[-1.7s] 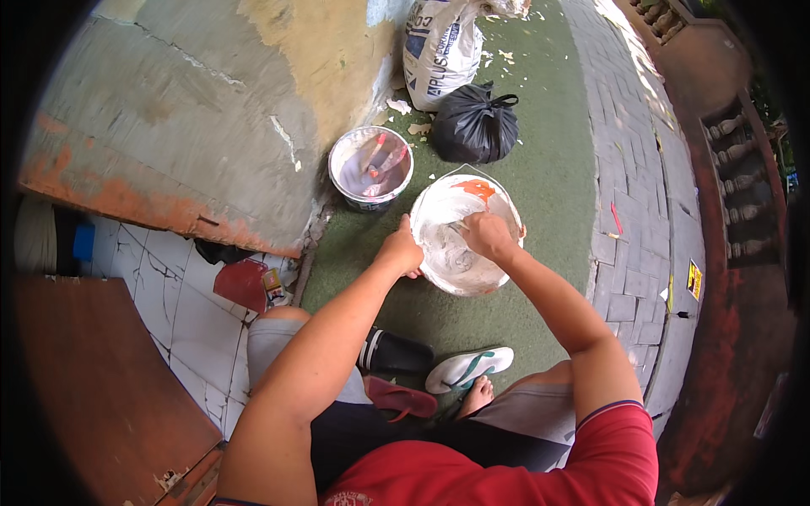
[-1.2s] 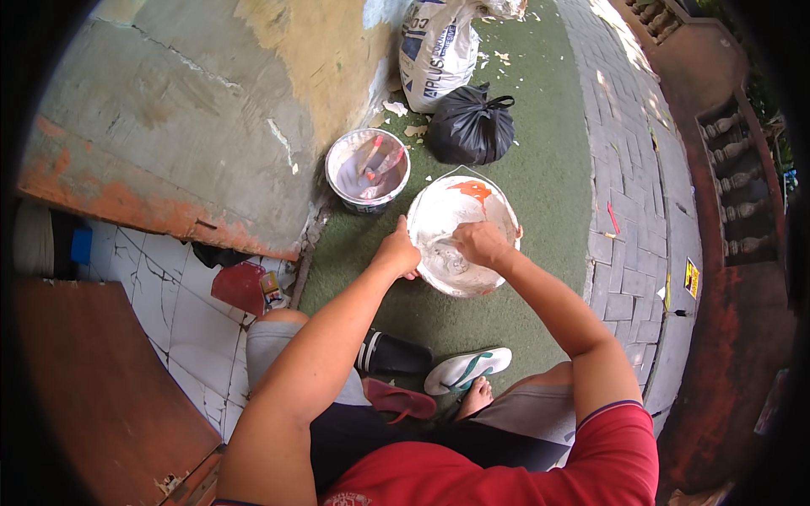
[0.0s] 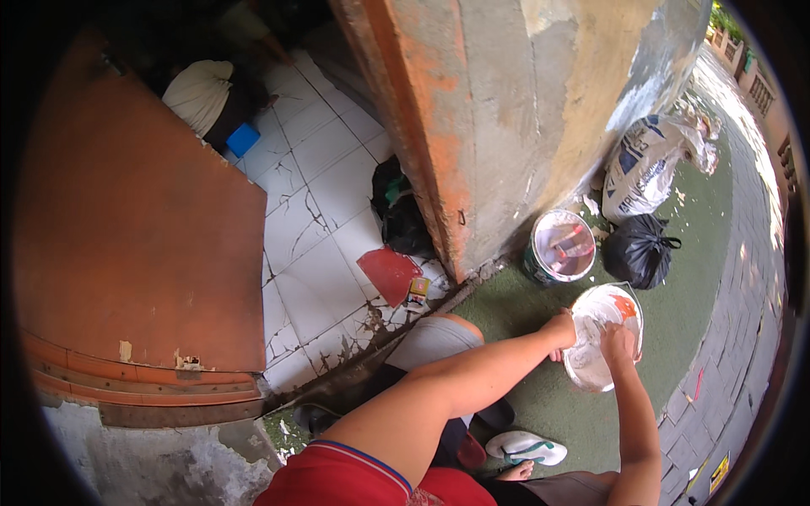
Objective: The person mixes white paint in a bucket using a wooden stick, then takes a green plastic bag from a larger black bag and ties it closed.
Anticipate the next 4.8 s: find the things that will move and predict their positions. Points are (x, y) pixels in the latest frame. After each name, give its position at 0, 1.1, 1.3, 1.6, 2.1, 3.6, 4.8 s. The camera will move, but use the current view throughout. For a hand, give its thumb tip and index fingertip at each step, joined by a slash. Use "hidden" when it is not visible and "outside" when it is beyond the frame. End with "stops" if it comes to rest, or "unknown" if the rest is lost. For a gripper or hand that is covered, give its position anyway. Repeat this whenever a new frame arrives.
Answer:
orange bucket coated in white paint: (602, 338) (609, 340) (610, 339) (606, 339) (603, 341) (606, 356) (611, 354)
paint-covered mixing scraper: (597, 328) (597, 342) (592, 342) (594, 344) (602, 328) (607, 340) (584, 334)
left hand: (563, 335)/(559, 316) (576, 337)/(569, 319) (574, 337)/(569, 320) (567, 336)/(564, 319) (564, 336)/(564, 318) (570, 345)/(574, 326) (580, 344)/(582, 323)
right hand: (603, 331)/(608, 332) (591, 347)/(595, 352) (594, 338)/(601, 342) (595, 345)/(604, 346) (604, 331)/(608, 334) (611, 351)/(609, 352) (587, 345)/(588, 347)

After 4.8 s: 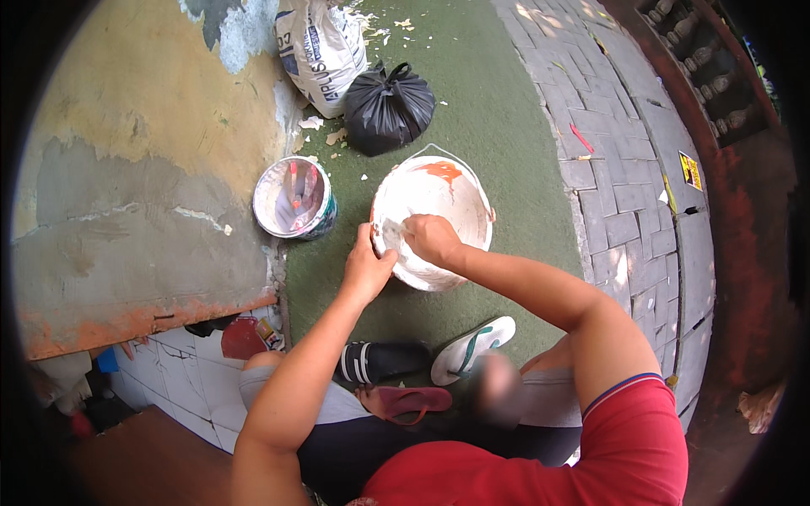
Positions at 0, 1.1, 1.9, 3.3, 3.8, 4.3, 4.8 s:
orange bucket coated in white paint: (432, 223) (697, 326) hidden hidden hidden hidden hidden
paint-covered mixing scraper: (396, 229) (722, 299) hidden hidden hidden hidden hidden
left hand: (390, 249)/(374, 230) (725, 328)/(709, 274) unknown
right hand: (409, 235)/(414, 233) (718, 331)/(713, 326) unknown

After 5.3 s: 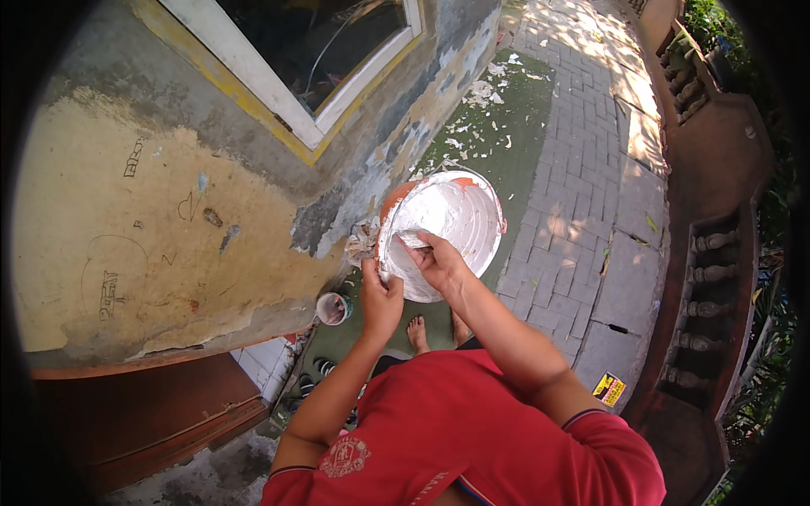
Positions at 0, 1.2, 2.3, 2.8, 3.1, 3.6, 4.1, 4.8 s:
orange bucket coated in white paint: (442, 235) (453, 246) (445, 291) (437, 283) (436, 252) (435, 241) stops
paint-covered mixing scraper: (413, 240) (421, 240) (428, 297) (428, 288) (441, 251) (436, 231) (429, 241) (428, 251)
left hand: (393, 276)/(384, 266) (400, 269)/(393, 254) (417, 320)/(408, 317) (419, 309)/(413, 309) (422, 278)/(416, 277) (424, 262)/(419, 259) stops
right hand: (420, 232)/(412, 231) (434, 260)/(431, 256) (437, 298)/(436, 297) (431, 289)/(433, 288) (443, 249)/(448, 250) (440, 233)/(442, 232) (433, 243)/(433, 243) (436, 251)/(431, 251)

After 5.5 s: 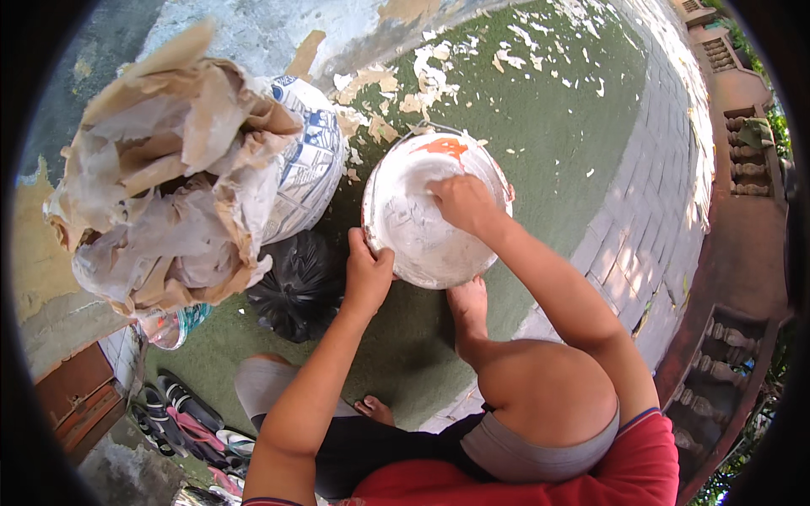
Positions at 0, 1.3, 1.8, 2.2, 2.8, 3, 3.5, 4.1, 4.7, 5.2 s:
paint-covered mixing scraper: (428, 191) (441, 202) (433, 230) (432, 219) (414, 188) (412, 204) (404, 205) (413, 191) (414, 224) (407, 244)
left hand: (386, 250)/(376, 234) (389, 251)/(379, 238) (394, 256)/(384, 241) (388, 255)/(376, 242) (392, 249)/(381, 237) (386, 246)/(374, 237) (384, 239)/(370, 227) (381, 237)/(365, 215) stops
right hand: (441, 202)/(430, 197) (449, 208)/(451, 204) (429, 224)/(430, 230) (441, 207)/(436, 207) (431, 200)/(424, 194) (435, 211)/(424, 205) (426, 212)/(411, 209) (435, 201)/(425, 196) (431, 225)/(418, 222) (424, 245)/(414, 247)

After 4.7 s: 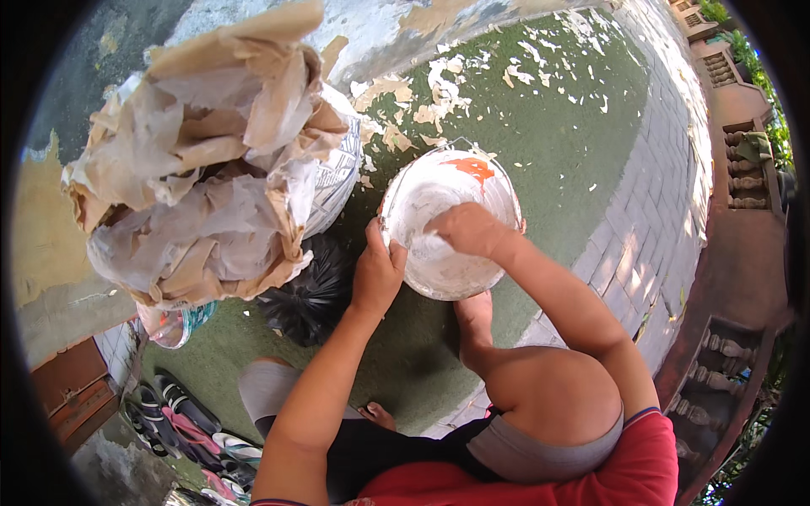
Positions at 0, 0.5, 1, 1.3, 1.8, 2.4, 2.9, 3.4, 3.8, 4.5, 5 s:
orange bucket coated in white paint: (451, 225) (452, 224) (452, 225) (451, 223) (464, 234) stops
paint-covered mixing scraper: (425, 233) (418, 252) (466, 201) (470, 209) (464, 227) (463, 223) (464, 220) (465, 214) (454, 224) (444, 227) (450, 209)
left hand: (395, 242)/(377, 218) (396, 241)/(377, 216) (398, 243)/(377, 218) (392, 230)/(382, 225) (423, 262)/(398, 253) (405, 246)/(393, 215) stops
right hand: (442, 233)/(429, 231) (434, 254)/(424, 255) (467, 212)/(473, 210) (470, 219)/(479, 220) (475, 219)/(467, 226) (466, 214)/(464, 222) (463, 223)/(467, 227) (472, 224)/(472, 222) (463, 238)/(463, 233) (454, 240)/(456, 235) (459, 219)/(462, 217)

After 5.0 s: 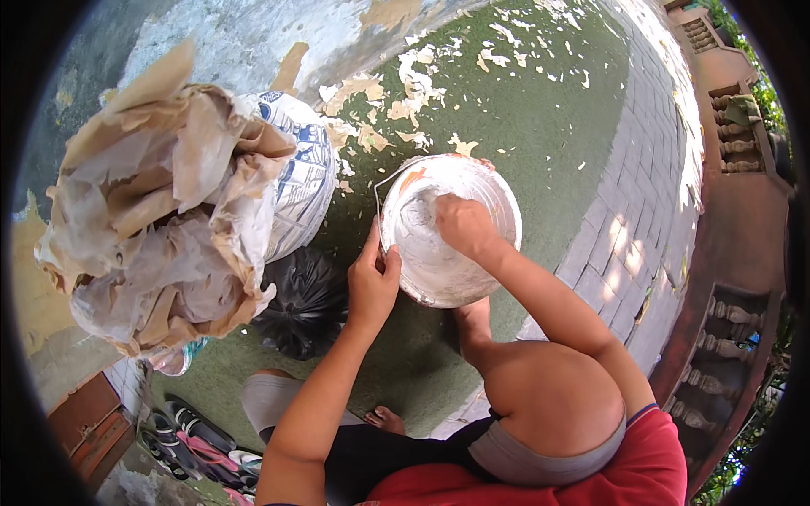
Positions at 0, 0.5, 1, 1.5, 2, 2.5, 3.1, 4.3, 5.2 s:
paint-covered mixing scraper: (433, 205) (420, 212) (445, 207) (442, 248) (437, 205) (446, 235) (460, 229) (439, 207) (424, 225)
right hand: (444, 214)/(446, 212) (441, 224)/(438, 220) (457, 217)/(458, 218) (442, 242)/(445, 250) (447, 214)/(449, 213) (462, 240)/(460, 238) (464, 237)/(469, 234) (447, 213)/(451, 213) (438, 230)/(437, 228)

